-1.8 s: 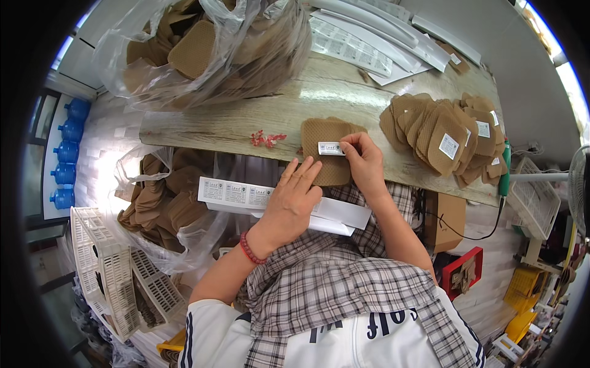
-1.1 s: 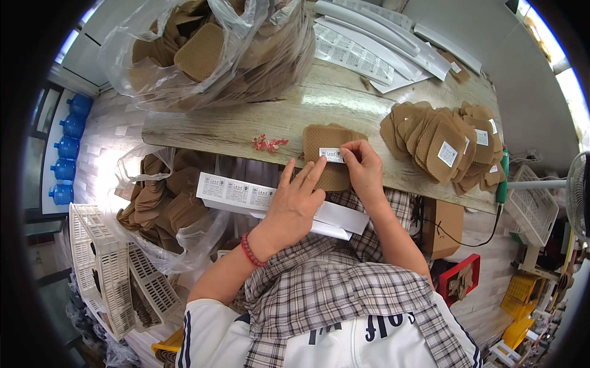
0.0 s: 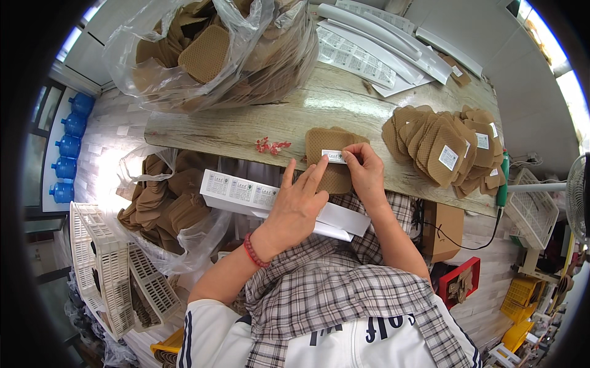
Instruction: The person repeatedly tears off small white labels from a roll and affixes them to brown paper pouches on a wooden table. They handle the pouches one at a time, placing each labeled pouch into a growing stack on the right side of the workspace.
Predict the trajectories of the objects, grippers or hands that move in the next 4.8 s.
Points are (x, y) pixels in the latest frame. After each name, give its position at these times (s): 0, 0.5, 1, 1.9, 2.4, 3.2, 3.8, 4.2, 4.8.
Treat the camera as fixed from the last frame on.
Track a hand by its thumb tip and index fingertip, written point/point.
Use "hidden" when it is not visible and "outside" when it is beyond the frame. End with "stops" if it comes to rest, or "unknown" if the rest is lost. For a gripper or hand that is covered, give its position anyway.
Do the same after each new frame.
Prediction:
white label backing sheet: (277, 202) (277, 204) (275, 206) (276, 206) (280, 208) (277, 211) (283, 204) (284, 211) (288, 222)
brown paper pouch: (330, 161) (330, 161) (327, 157) (326, 150) (350, 148) (331, 154) (473, 134) (472, 148) (472, 148)
small white label: (334, 156) (332, 160) (324, 160) (328, 149) (353, 146) (333, 153) (473, 134) (470, 147) (470, 147)
left hand: (318, 202)/(317, 203) (317, 206)/(315, 208) (317, 207)/(315, 207) (317, 203)/(313, 201) (320, 203)/(318, 199) (317, 206)/(316, 201) (318, 191)/(315, 187) (322, 204)/(317, 201) (334, 202)/(330, 202)
right hand: (345, 152)/(346, 152) (343, 152)/(345, 153) (341, 156)/(336, 147) (344, 145)/(350, 143) (376, 141)/(378, 130) (356, 142)/(359, 144) (481, 143)/(505, 145) (334, 155)/(338, 138) (343, 189)/(346, 177)

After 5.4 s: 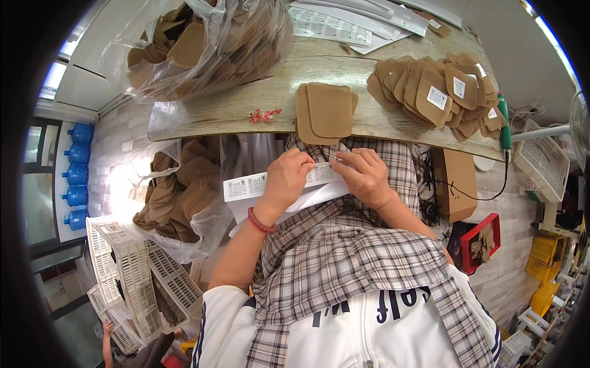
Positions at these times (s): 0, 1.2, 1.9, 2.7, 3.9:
white label backing sheet: (290, 188) (303, 158) (298, 157) (299, 156) (304, 159)
small white label: (324, 171) (342, 92) (331, 97) (331, 89) (334, 103)
left hand: (310, 163)/(309, 163) (313, 149)/(315, 146) stops
right hand: (343, 167)/(339, 163) (350, 99)/(351, 101) (342, 105)/(344, 106) (340, 106)/(343, 105) (333, 102)/(340, 101)

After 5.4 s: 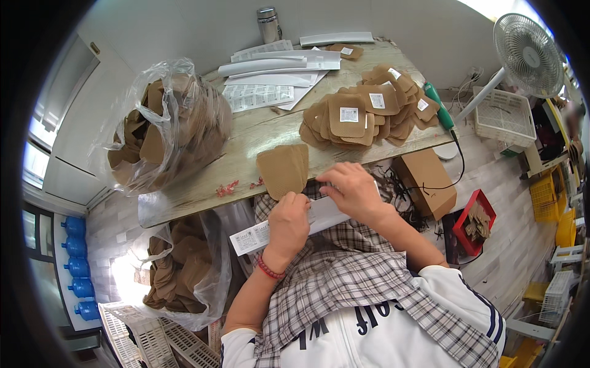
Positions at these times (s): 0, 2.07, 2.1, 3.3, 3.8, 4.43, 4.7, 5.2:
white label backing sheet: (300, 223) (319, 223) stops
brown paper pouch: (280, 171) (311, 180) (308, 180) (307, 183) (307, 180) (310, 181) (312, 181) (342, 126)
small white label: hidden (314, 192) (314, 197) (310, 181) (310, 180) (312, 181) (313, 177) (343, 123)
left hand: (307, 206)/(305, 205) (285, 161)/(296, 156) (282, 160)/(292, 155) (300, 170)/(306, 159) (305, 173)/(306, 156) (306, 176)/(306, 161) (312, 185)/(306, 172) (281, 194)/(283, 190)
right hand: (326, 188)/(323, 180) (328, 190)/(328, 192) (328, 195)/(328, 197) (316, 172)/(320, 170) (315, 170)/(318, 165) (319, 164)/(318, 168) (320, 161)/(318, 167) (350, 122)/(348, 117)

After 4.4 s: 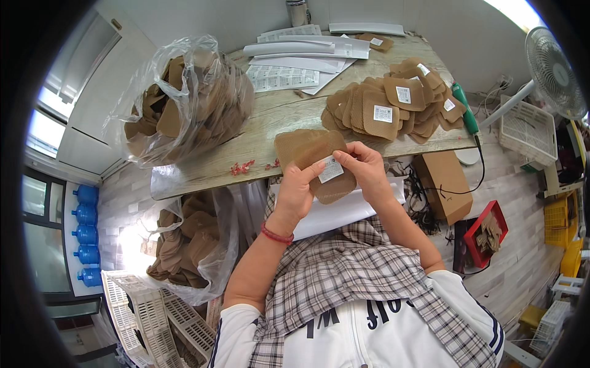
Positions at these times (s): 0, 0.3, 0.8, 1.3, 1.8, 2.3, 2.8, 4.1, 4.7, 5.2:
white label backing sheet: (336, 211) (336, 211) (336, 211) (323, 207) (311, 225) (310, 214) (317, 223) (312, 223) (299, 203) (297, 201)
brown paper pouch: (327, 168) (329, 168) (365, 116) (372, 109) stops
small white label: (329, 168) (331, 164) (367, 113) (373, 107) stops
small white label: hidden hidden hidden hidden hidden hidden hidden (320, 215) (311, 155) (312, 160)
left hand: (323, 162)/(325, 147) (328, 172)/(324, 158) (297, 178)/(298, 174) (299, 242)/(293, 228) (275, 207)/(283, 211) (270, 210)/(273, 199) (281, 224)/(280, 219) (300, 210)/(300, 209) (299, 197)/(296, 199) (297, 196)/(296, 196)
right hand: (338, 152)/(337, 155) (339, 149)/(336, 155) (374, 113)/(373, 107) (334, 218)/(329, 192) (343, 233)/(320, 200) (340, 217)/(336, 200) (343, 204)/(338, 192) (329, 217)/(329, 214) (314, 145)/(313, 147) (313, 150)/(314, 150)

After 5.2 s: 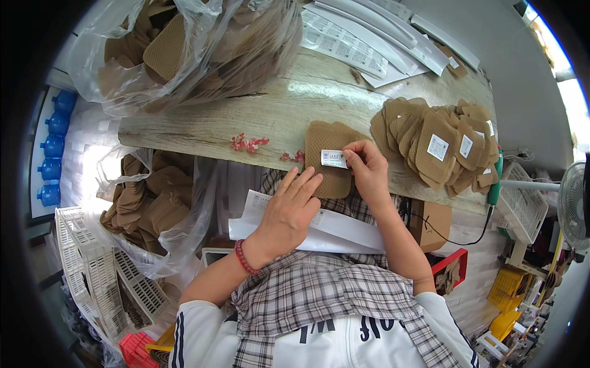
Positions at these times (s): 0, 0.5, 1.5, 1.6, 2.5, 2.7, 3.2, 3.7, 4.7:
white label backing sheet: (315, 226) (316, 226) (314, 225) (315, 225) (324, 234) (325, 232) (318, 238) (319, 236) (321, 228)
brown paper pouch: (329, 160) (329, 160) (328, 160) (328, 159) (430, 138) (432, 152) stops
small white label: (334, 158) (333, 158) (328, 161) (328, 160) (432, 136) (433, 150) stops
small white label: hidden hidden hidden hidden (315, 231) (320, 225) (314, 228) (315, 225) (336, 154)
left hand: (310, 208)/(309, 208) (309, 207)/(309, 208) (311, 206)/(310, 204) (310, 205)/(310, 204) (311, 221)/(307, 221) (318, 217)/(313, 215) (313, 217)/(309, 214) (312, 215)/(306, 211) (310, 204)/(311, 201)
right hand: (345, 153)/(345, 152) (344, 153)/(345, 152) (345, 155)/(353, 134) (347, 153)/(354, 135) (458, 140)/(468, 130) (386, 188)/(392, 176) (330, 227)/(330, 221) (331, 219)/(333, 219) (346, 148)/(347, 150)

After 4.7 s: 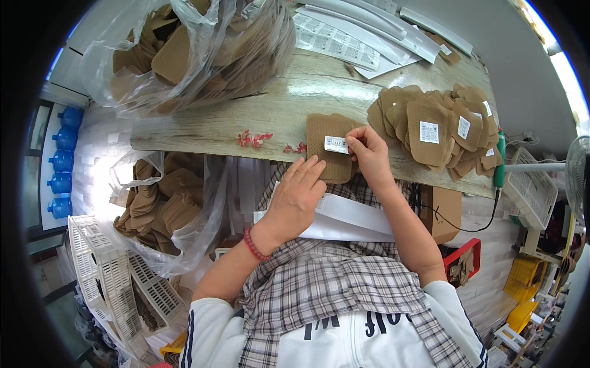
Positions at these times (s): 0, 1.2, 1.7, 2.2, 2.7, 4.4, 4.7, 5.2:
small white label: (336, 144) (333, 149) (332, 149) (334, 167) (336, 139) (328, 146) (332, 145) (331, 142)
left hand: (314, 192)/(315, 189) (315, 190)/(316, 190) (317, 191)/(316, 190) (315, 173)/(314, 174) (312, 189)/(316, 186) stops
right hand: (346, 138)/(347, 140) (343, 141)/(346, 138) (340, 144)/(343, 131) (352, 172)/(349, 172) (343, 133)/(345, 126) (339, 142)/(339, 125) (355, 132)/(356, 119) (346, 127)/(349, 124)

